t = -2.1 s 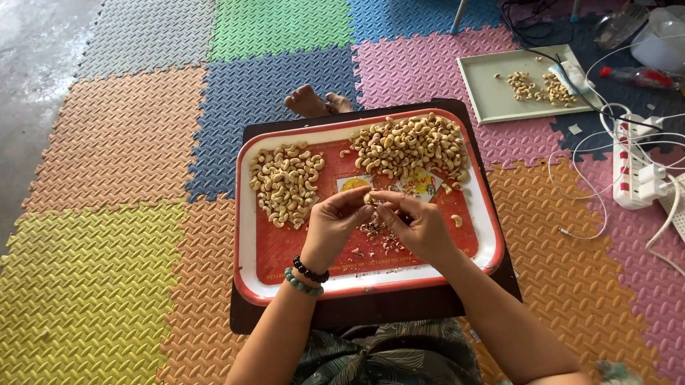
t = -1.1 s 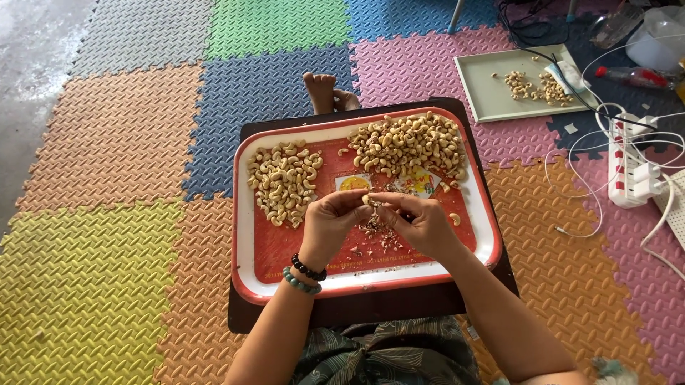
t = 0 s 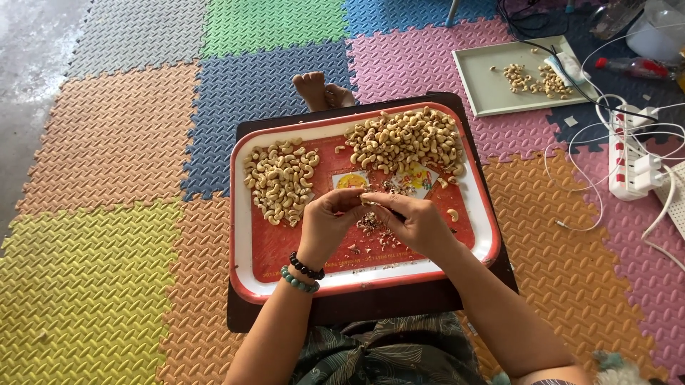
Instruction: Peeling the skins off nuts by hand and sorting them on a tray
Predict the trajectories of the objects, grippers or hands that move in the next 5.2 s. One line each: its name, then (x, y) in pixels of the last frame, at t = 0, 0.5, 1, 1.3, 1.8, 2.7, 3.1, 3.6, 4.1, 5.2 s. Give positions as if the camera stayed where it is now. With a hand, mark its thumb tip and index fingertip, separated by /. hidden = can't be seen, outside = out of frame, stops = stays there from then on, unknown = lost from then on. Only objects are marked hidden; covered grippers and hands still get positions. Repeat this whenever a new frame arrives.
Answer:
cashew nut: (364, 199) (358, 196) (360, 196) (357, 192) (359, 188) (361, 186) (360, 189) stops
left hand: (370, 210)/(362, 190) (366, 203)/(356, 189) (367, 202)/(358, 193) (365, 195)/(354, 182) (356, 191)/(360, 186) (357, 196)/(361, 178) (360, 199)/(358, 181) stops
right hand: (373, 206)/(365, 199) (376, 209)/(368, 198) (378, 203)/(369, 193) (377, 208)/(368, 196) (376, 203)/(368, 188) stops

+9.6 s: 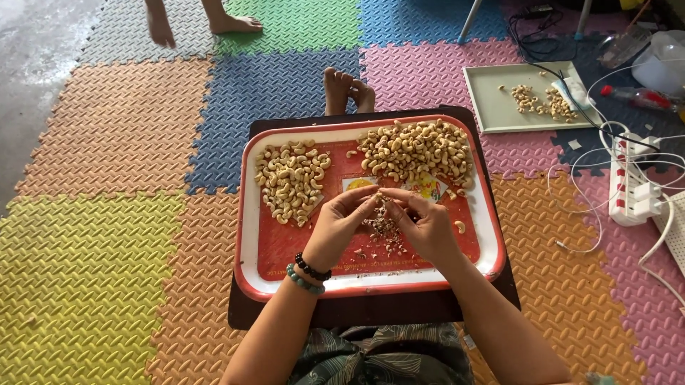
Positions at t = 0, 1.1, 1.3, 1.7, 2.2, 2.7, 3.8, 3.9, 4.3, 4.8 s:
right hand: (386, 204)/(381, 190) (383, 206)/(377, 190) (382, 206)/(378, 191) (380, 205)/(378, 195) (384, 205)/(381, 193) (385, 202)/(379, 188) (387, 205)/(375, 194) (389, 204)/(379, 194) (396, 199)/(391, 179) (389, 203)/(381, 193)

